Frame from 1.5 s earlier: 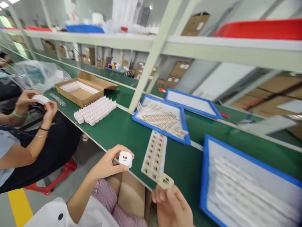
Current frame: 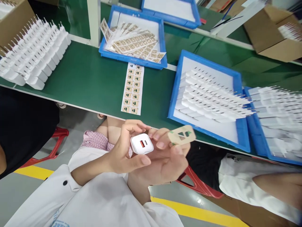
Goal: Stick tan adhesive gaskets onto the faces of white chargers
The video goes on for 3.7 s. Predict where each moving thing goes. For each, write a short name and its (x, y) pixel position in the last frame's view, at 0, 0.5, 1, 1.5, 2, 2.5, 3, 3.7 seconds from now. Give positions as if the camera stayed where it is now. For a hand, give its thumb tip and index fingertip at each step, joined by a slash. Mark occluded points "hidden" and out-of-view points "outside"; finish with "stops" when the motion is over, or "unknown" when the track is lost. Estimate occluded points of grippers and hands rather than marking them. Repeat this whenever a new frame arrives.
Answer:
white charger: (141, 144) (137, 136) (132, 139) (132, 140) (133, 140) (134, 139) (134, 138) (128, 129)
tan adhesive gasket: (182, 135) (187, 127) (139, 144) (137, 143) (137, 143) (137, 142) (137, 140) (129, 129)
left hand: (150, 164)/(145, 133) (140, 144)/(143, 127) (127, 152)/(143, 130) (130, 151)/(143, 133) (130, 150)/(145, 132) (133, 148)/(146, 133) (135, 151)/(146, 132) (121, 130)/(135, 124)
right hand: (177, 140)/(167, 153) (177, 133)/(172, 146) (143, 149)/(147, 158) (142, 148)/(145, 157) (142, 146)/(146, 156) (141, 145)/(146, 154) (140, 142)/(146, 153) (125, 129)/(131, 137)

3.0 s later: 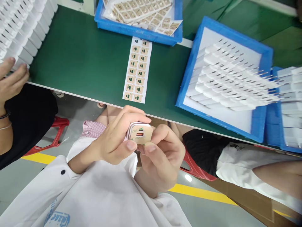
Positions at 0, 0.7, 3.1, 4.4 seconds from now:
white charger: (137, 132) (130, 119) (129, 115) (263, 103)
tan adhesive gasket: (141, 134) (131, 119) (127, 115) hidden
left hand: (139, 150)/(153, 124) (121, 122)/(139, 114) (120, 102)/(125, 108) (122, 92)/(122, 92)
right hand: (145, 137)/(151, 149) (126, 120)/(133, 129) (144, 110)/(136, 104) (254, 99)/(283, 88)

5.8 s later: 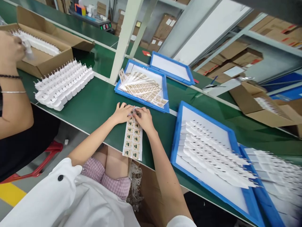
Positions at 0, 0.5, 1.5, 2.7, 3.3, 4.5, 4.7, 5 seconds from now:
white charger: hidden hidden hidden (91, 117) (125, 166) (148, 187) (142, 181) (135, 181)
tan adhesive gasket: hidden hidden (141, 112) (144, 122) (149, 149) (171, 169) (164, 155) (165, 174)
white backing sheet of tan gaskets: (134, 134) (132, 140) (137, 143) (142, 138) stops
left hand: (130, 115)/(134, 107) (130, 117)/(132, 113) (133, 122)/(133, 109) (94, 121)/(91, 110) (129, 175)/(134, 159) (154, 207)/(151, 176) (150, 196)/(148, 172) (145, 202)/(142, 173)
right hand: (133, 113)/(133, 110) (132, 118)/(133, 117) (143, 113)/(144, 115) (149, 124)/(149, 127) (155, 151)/(152, 159) (175, 175)/(169, 182) (168, 162)/(163, 169) (170, 181)/(166, 194)

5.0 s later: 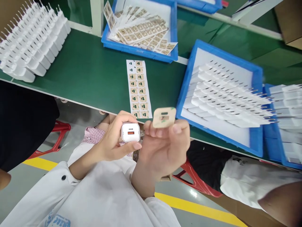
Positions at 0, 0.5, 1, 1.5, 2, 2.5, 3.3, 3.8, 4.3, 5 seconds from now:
white charger: (131, 132) (131, 137) (132, 138) (133, 138) (134, 138) (134, 137) (131, 135) (131, 128) (132, 130) (132, 131)
tan adhesive gasket: (164, 117) (137, 142) (137, 143) (137, 142) (137, 141) (136, 138) (132, 136) (132, 129) (132, 131) (132, 131)
left hand: (142, 148)/(138, 124) (130, 156)/(141, 129) (131, 155)/(143, 131) (133, 154)/(144, 132) (133, 152)/(144, 132) (140, 153)/(145, 130) (116, 143)/(139, 129) (111, 132)/(137, 124) (118, 141)/(137, 127) (132, 140)/(136, 127)
right hand: (169, 122)/(165, 137) (146, 146)/(145, 161) (146, 148)/(146, 162) (147, 147)/(147, 160) (147, 146)/(146, 160) (144, 143)/(144, 155) (135, 131)/(136, 140) (141, 120)/(139, 134) (142, 118)/(141, 134) (138, 117)/(138, 133)

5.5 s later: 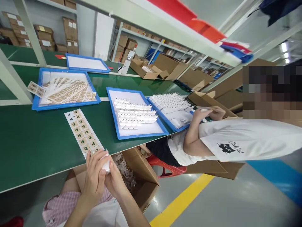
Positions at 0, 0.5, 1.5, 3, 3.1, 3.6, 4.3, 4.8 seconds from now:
white charger: (106, 164) (149, 124) hidden hidden hidden hidden hidden hidden
tan adhesive gasket: hidden hidden hidden hidden hidden (75, 133) (80, 146) (80, 146)
white backing sheet of tan gaskets: (84, 133) (84, 133) (82, 139) (81, 145) (80, 145) (79, 150) (73, 149) (73, 149)
left hand: (104, 169)/(111, 158) (73, 138)/(73, 131) (80, 135)/(77, 123) (73, 134)/(74, 127) (74, 134)/(74, 127) (77, 139)/(74, 124) outside outside
right hand: (108, 160)/(99, 155) (146, 125)/(149, 121) (147, 122)/(146, 122) (74, 130)/(73, 129) (74, 129)/(73, 131) (73, 132)/(78, 134) (80, 149)/(86, 149) (81, 149)/(87, 150)

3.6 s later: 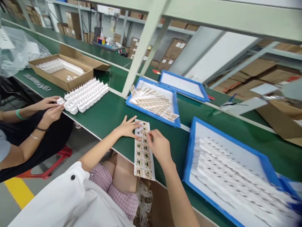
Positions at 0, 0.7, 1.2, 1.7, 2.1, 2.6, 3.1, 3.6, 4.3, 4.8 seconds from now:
white charger: hidden (83, 109) (93, 115) (138, 177) (156, 200) (151, 196) (147, 191) stops
tan adhesive gasket: (146, 134) (146, 148) (147, 148) (156, 186) (186, 206) (192, 196) (192, 197) (147, 194) stops
left hand: (140, 139)/(144, 126) (86, 111)/(86, 108) (95, 119)/(93, 114) (140, 193)/(141, 169) (154, 213)/(162, 192) (152, 191)/(162, 194) (151, 208)/(153, 188) (148, 209)/(154, 185) (148, 208)/(157, 189) (149, 208)/(157, 189)
right hand: (146, 133)/(146, 137) (146, 151)/(146, 154) (148, 151)/(148, 156) (162, 191)/(156, 204) (183, 210)/(172, 219) (189, 199)/(177, 206) (187, 199)/(185, 216) (152, 201)/(152, 215) (153, 201)/(154, 216) (152, 199)/(153, 214)

